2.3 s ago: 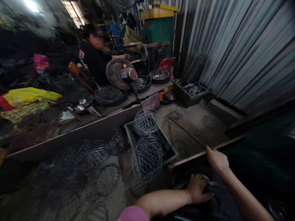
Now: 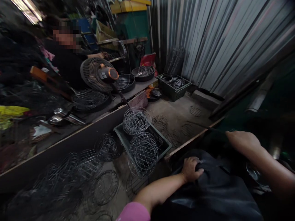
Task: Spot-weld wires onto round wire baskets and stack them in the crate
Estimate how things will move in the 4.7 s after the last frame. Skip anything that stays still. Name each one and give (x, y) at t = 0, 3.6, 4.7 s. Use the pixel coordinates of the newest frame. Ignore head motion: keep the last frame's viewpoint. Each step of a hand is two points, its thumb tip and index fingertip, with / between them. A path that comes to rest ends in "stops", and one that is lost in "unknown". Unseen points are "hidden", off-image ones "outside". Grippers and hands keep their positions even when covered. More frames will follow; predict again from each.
long dark metal rod: (208, 128) (210, 156) hidden
left hand: (203, 171)/(202, 162) (207, 175)/(205, 164) (214, 179)/(215, 170)
right hand: (232, 137)/(227, 140) (234, 183)/(233, 178) unknown

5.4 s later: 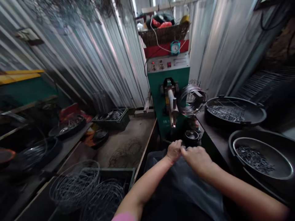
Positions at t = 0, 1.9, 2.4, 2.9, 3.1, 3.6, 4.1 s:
right hand: (190, 153)/(182, 151) (189, 165)/(188, 158) outside outside (217, 176)/(216, 176) (219, 168)/(219, 168) (219, 160)/(221, 160)

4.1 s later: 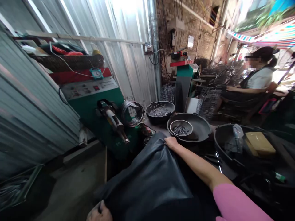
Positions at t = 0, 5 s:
left hand: (103, 201)/(101, 203) outside

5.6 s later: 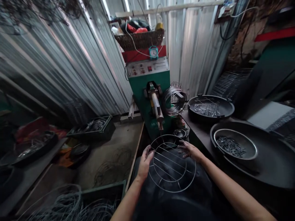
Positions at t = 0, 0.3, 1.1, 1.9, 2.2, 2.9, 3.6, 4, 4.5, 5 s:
round wire basket rack: (171, 163) (169, 172) (156, 162) (157, 153) (174, 159) (172, 163) (162, 156) (157, 159) (158, 160) (151, 161)
large wire ring: hidden hidden hidden (214, 105) (200, 126) (176, 160) (162, 154) (158, 157) (159, 158) (151, 159)
left hand: (151, 152)/(149, 146) (149, 164)/(148, 159) (139, 164)/(140, 161) (141, 153)/(142, 150) (150, 151)/(157, 151) (154, 158)/(157, 161) (146, 151)/(148, 152) (139, 155)/(142, 156) (141, 160)/(142, 161) (143, 166)/(145, 163)
right hand: (184, 142)/(180, 141) (182, 149)/(178, 150) (172, 109)/(173, 107) (235, 97)/(232, 96) unknown

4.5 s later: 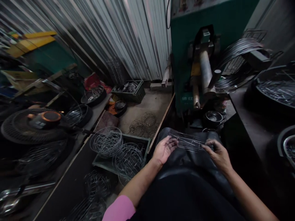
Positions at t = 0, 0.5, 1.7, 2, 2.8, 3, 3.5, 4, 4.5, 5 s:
round wire basket rack: (189, 142) (182, 141) (192, 128) (198, 124) (202, 118) (201, 117) (201, 117) (202, 119) (204, 119) (200, 118)
large wire ring: (190, 140) (182, 139) (193, 126) (198, 122) (203, 115) (202, 114) (202, 114) (202, 115) (205, 116) (201, 115)
left hand: (170, 135)/(171, 136) (172, 142)/(174, 140) (186, 132)/(186, 126) (191, 125)/(193, 120) (192, 118)/(193, 116) (192, 116)/(193, 115) (191, 115)/(192, 114) (191, 116)/(191, 115) (191, 116)/(191, 115) (202, 130)/(203, 121)
right hand: (203, 145)/(206, 146) (193, 140)/(194, 140) (200, 127)/(203, 127) (204, 120)/(208, 123) (209, 113)/(213, 116) (209, 112)/(213, 114) (208, 109)/(212, 112) (208, 109)/(211, 112) (219, 114)/(218, 116) (222, 118)/(218, 118)

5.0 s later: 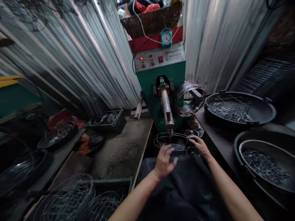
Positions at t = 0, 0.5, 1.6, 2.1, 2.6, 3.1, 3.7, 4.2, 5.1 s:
round wire basket rack: (173, 142) (175, 147) (164, 153) (166, 153) (161, 152) (163, 148) (166, 142) stops
large wire ring: (173, 139) (175, 145) (165, 150) (166, 149) (160, 148) (162, 145) (165, 140) stops
flat dark spacer block: hidden hidden hidden (249, 169) (172, 154) (169, 148) (171, 141) (170, 144) (170, 141)
left hand: (175, 156)/(173, 147) (180, 158)/(174, 148) (167, 158)/(160, 151) (168, 157)/(163, 155) (164, 155)/(159, 154) (169, 151)/(163, 151) (171, 146)/(167, 145) (175, 149)/(170, 147) (173, 146)/(168, 145)
right hand: (189, 139)/(187, 139) (186, 152)/(184, 152) (294, 195)/(292, 202) (224, 168)/(225, 162) (174, 152)/(175, 147) (173, 146)/(175, 144) (174, 138)/(175, 136) stops

